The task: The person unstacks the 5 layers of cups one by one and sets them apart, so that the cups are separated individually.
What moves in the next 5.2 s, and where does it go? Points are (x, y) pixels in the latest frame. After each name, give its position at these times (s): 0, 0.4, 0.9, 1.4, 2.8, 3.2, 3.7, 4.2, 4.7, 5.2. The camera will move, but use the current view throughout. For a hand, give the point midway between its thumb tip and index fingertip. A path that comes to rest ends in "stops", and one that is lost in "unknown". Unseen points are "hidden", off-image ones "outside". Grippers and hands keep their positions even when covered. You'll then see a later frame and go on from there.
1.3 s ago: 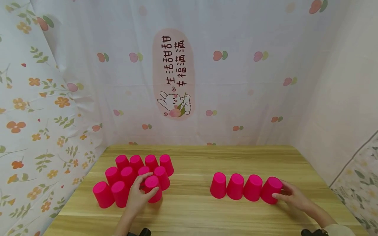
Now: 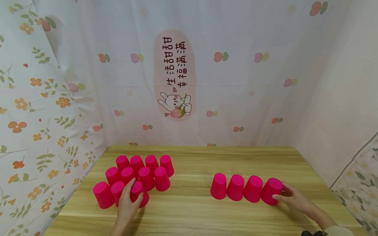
pink plastic cup: (219, 186) (219, 186) (219, 186) (219, 187) (192, 182) (171, 187) (159, 191) (156, 194) stops
left hand: (140, 186) (152, 171) (196, 168) (224, 178) (197, 176) (176, 181) (162, 184) (159, 187) (164, 174) (208, 169)

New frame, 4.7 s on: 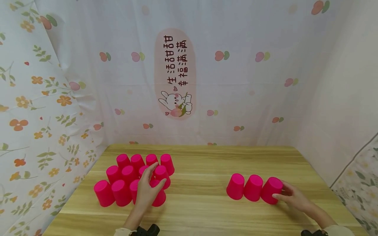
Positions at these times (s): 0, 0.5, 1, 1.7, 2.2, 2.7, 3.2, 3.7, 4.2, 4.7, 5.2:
pink plastic cup: (236, 187) (236, 187) (236, 187) (235, 186) (202, 168) (185, 165) (180, 165) stops
left hand: (164, 172) (209, 168) (237, 175) (240, 184) (206, 164) (187, 162) (183, 163) (182, 163) (182, 157) (195, 150) (240, 166)

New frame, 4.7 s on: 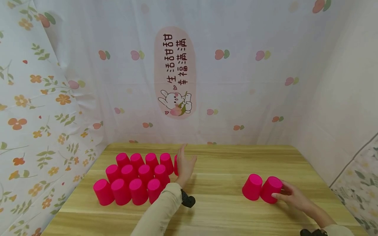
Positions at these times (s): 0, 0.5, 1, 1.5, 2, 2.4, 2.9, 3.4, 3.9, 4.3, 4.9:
pink plastic cup: (252, 187) (252, 187) (255, 187) (253, 187) (252, 188) (233, 180) (200, 170) (183, 175) (179, 178) stops
left hand: (195, 150) (239, 165) (263, 180) (257, 182) (256, 183) (238, 174) (203, 164) (185, 168) (180, 173) stops

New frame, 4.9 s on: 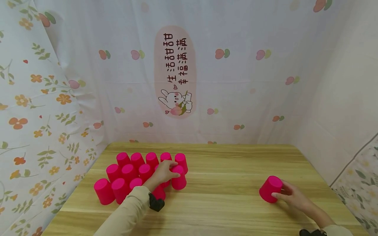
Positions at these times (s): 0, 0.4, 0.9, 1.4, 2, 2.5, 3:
pink plastic cup: (270, 189) (270, 189) (246, 187) (195, 190) (175, 193) (174, 193) hidden
right hand: (276, 188) (275, 188) (250, 185) (197, 189) (174, 192) (174, 191) unknown

